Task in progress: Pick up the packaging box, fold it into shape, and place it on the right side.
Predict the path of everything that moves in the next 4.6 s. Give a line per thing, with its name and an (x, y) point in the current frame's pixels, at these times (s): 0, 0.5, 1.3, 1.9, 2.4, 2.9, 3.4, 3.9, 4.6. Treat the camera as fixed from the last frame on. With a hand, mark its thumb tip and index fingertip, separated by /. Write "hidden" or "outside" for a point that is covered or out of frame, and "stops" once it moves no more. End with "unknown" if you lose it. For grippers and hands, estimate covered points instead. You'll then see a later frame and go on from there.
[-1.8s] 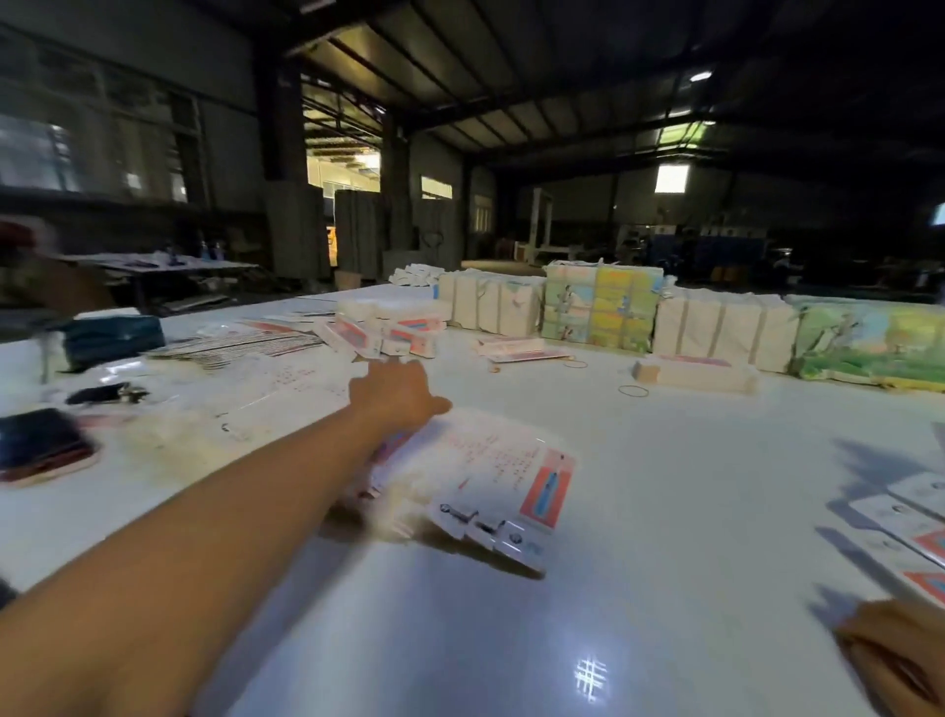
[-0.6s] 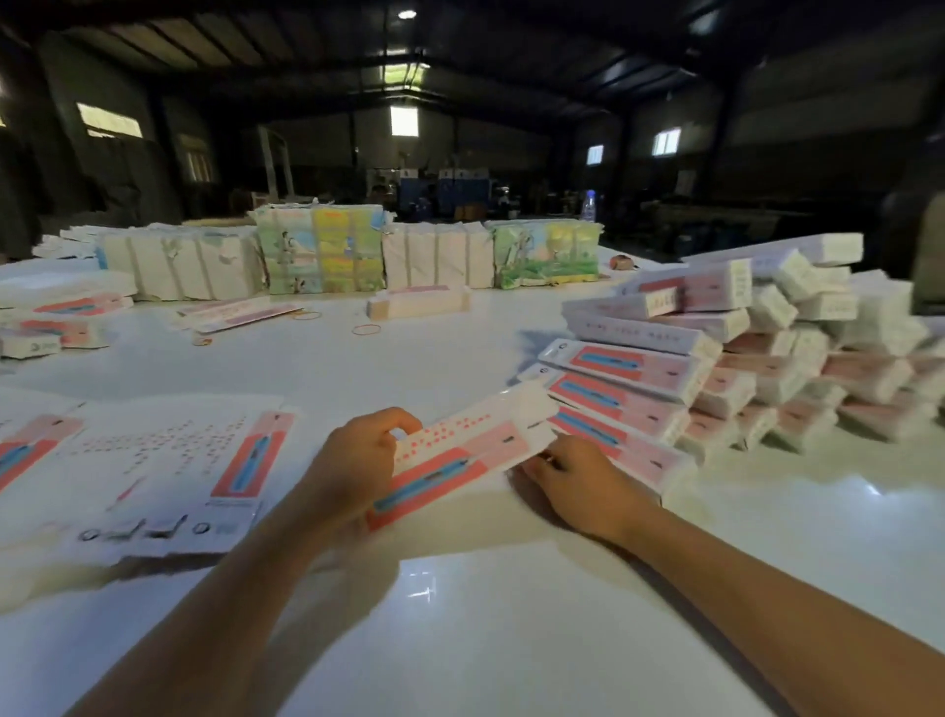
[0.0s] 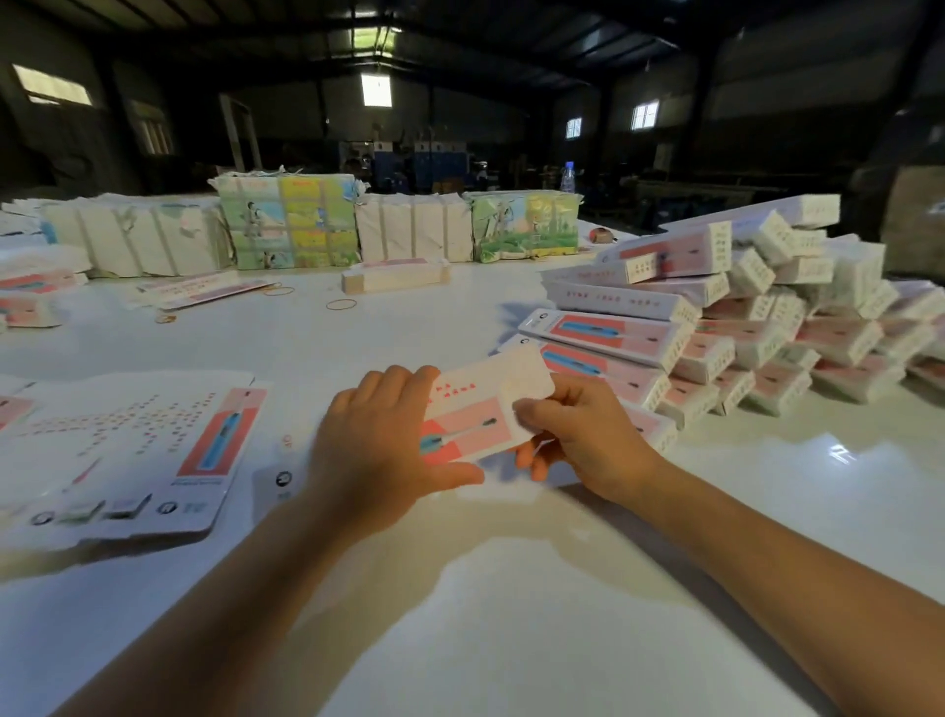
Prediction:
pink and white toothbrush box: (436, 429) (438, 428) (440, 431) (443, 436) (456, 434) (440, 433) (442, 434) (449, 425) (445, 417)
left hand: (485, 468)/(438, 374) (468, 466)/(438, 373) (481, 447)/(438, 409) (487, 458)/(442, 414) (502, 452)/(456, 416) (486, 446)/(439, 387) (469, 485)/(427, 422) (479, 465)/(432, 414) (461, 458)/(439, 364)
right hand: (514, 408)/(501, 414) (527, 411)/(517, 421) (517, 387)/(525, 334) (514, 393)/(501, 397) (513, 386)/(510, 367) (511, 388)/(487, 383) (532, 387)/(500, 388) (502, 395)/(489, 388) (497, 433)/(480, 370)

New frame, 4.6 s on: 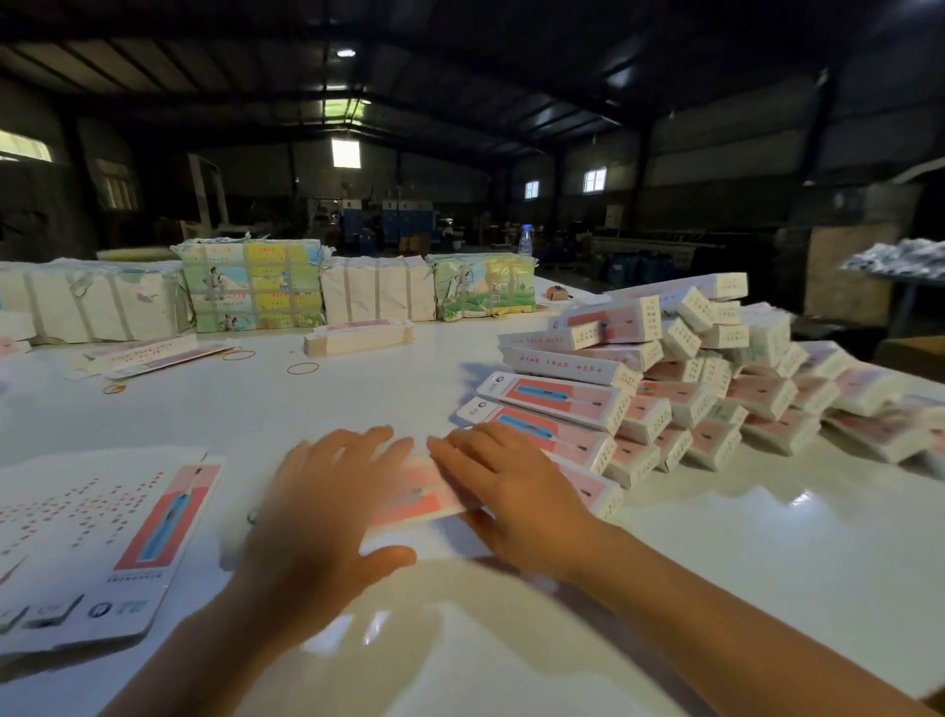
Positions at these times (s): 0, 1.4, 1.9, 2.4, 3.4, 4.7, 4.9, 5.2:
pink and white toothbrush box: (399, 495) (626, 288) stops
pink and white toothbrush box: outside outside outside outside (381, 517) (390, 517) (390, 522) (378, 500)
left hand: (419, 530)/(397, 436) (428, 535)/(430, 505) unknown
right hand: (455, 502)/(438, 440) (448, 510)/(460, 526) unknown

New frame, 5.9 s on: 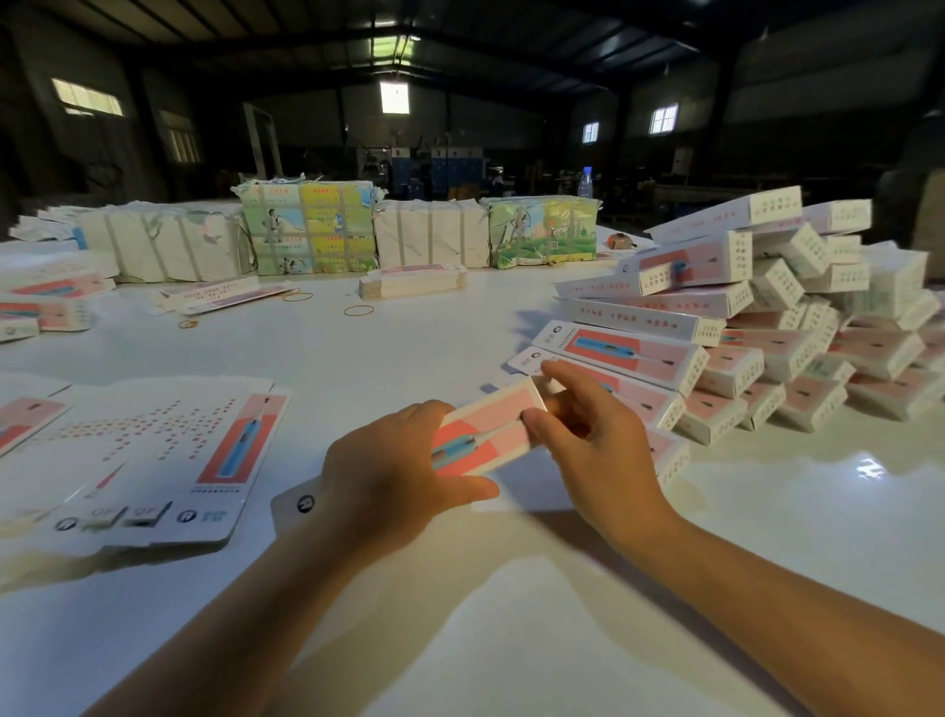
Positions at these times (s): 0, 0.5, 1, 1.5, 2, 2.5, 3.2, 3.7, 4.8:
pink and white toothbrush box: (450, 446) (460, 448) (467, 446) (458, 446) (459, 447) (464, 443) (502, 246) (797, 187) hidden
left hand: (497, 478)/(458, 426) (503, 467)/(458, 415) (512, 464)/(470, 412) (506, 457)/(458, 393) (481, 499)/(438, 436) (506, 469)/(446, 408) (507, 449)/(472, 386) (529, 480)/(506, 463) (302, 383)/(298, 373)
right hand: (527, 406)/(531, 361) (531, 406)/(519, 388) (533, 394)/(539, 390) (536, 396)/(518, 383) (548, 396)/(515, 389) (530, 401)/(509, 388) (571, 307)/(590, 238) (836, 190)/(861, 170) (471, 462)/(493, 481)

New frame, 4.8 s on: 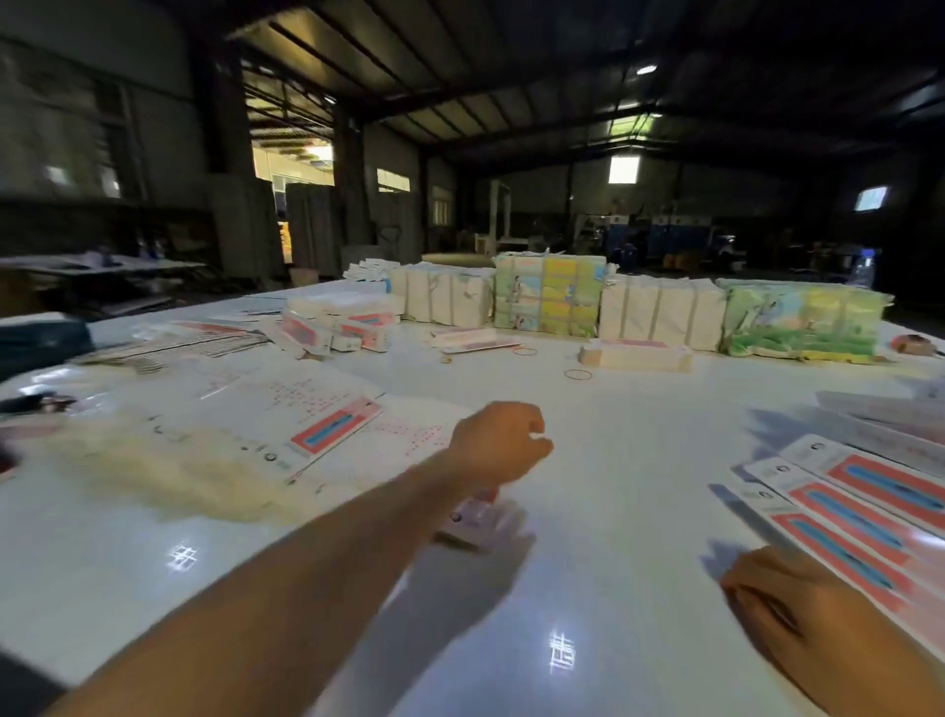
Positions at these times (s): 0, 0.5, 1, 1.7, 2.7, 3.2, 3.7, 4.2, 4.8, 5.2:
pink and white toothbrush box: (322, 427) (305, 415) (290, 403) (652, 537) (681, 541) (680, 550) (639, 504) (666, 542) (678, 553) (677, 545)

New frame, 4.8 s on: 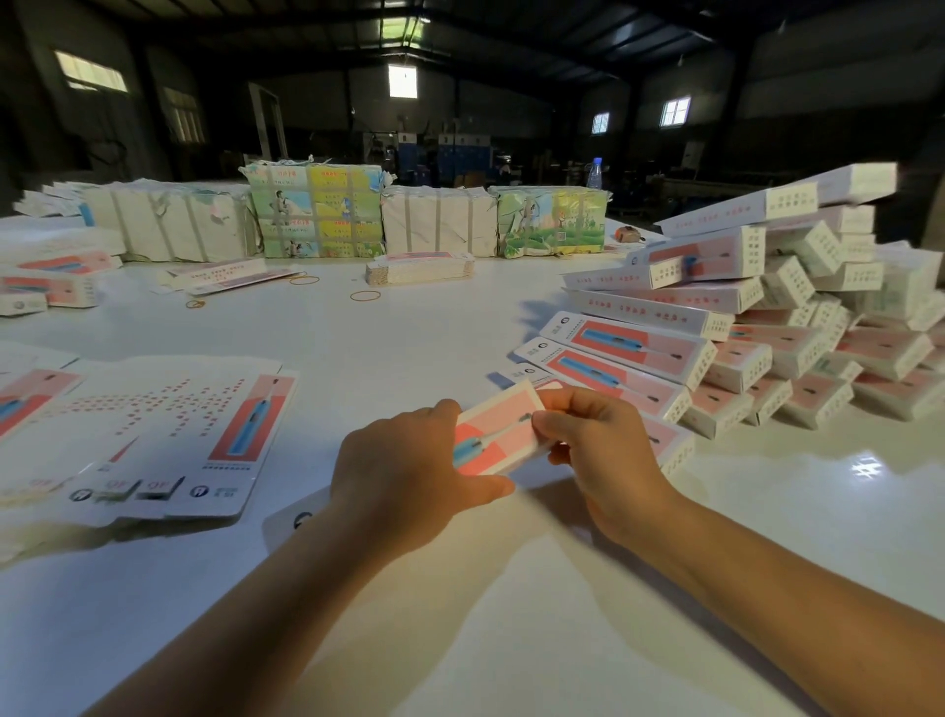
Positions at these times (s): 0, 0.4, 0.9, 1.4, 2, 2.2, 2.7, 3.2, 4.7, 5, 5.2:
pink and white toothbrush box: (464, 446) (458, 439) (450, 442) (444, 442) (453, 442) (451, 434) (441, 433) (464, 401) hidden hidden hidden
left hand: (512, 475)/(459, 419) (511, 461)/(459, 419) (493, 455)/(455, 409) (491, 453)/(458, 401) (495, 446)/(455, 388) (495, 438)/(450, 386) (480, 442)/(438, 395) (489, 459)/(449, 366) unknown
right hand: (536, 417)/(517, 413) (515, 402)/(514, 381) (549, 361)/(501, 381) (541, 385)/(504, 407) (507, 421)/(494, 400) (501, 426)/(513, 357) (499, 413)/(481, 390) (512, 427)/(496, 372) unknown

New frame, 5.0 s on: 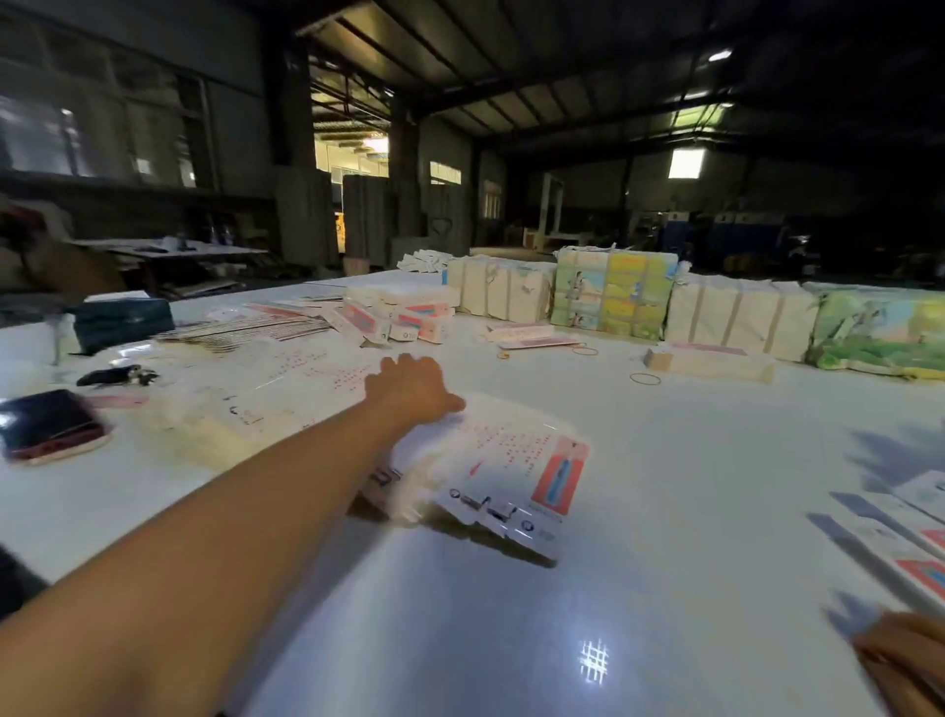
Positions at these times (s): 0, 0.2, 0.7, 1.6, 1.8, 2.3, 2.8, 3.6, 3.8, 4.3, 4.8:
pink and white toothbrush box: (402, 436) hidden hidden (785, 621) (802, 629) (829, 616) (811, 604) (802, 584) (800, 592) (815, 606) (833, 607)

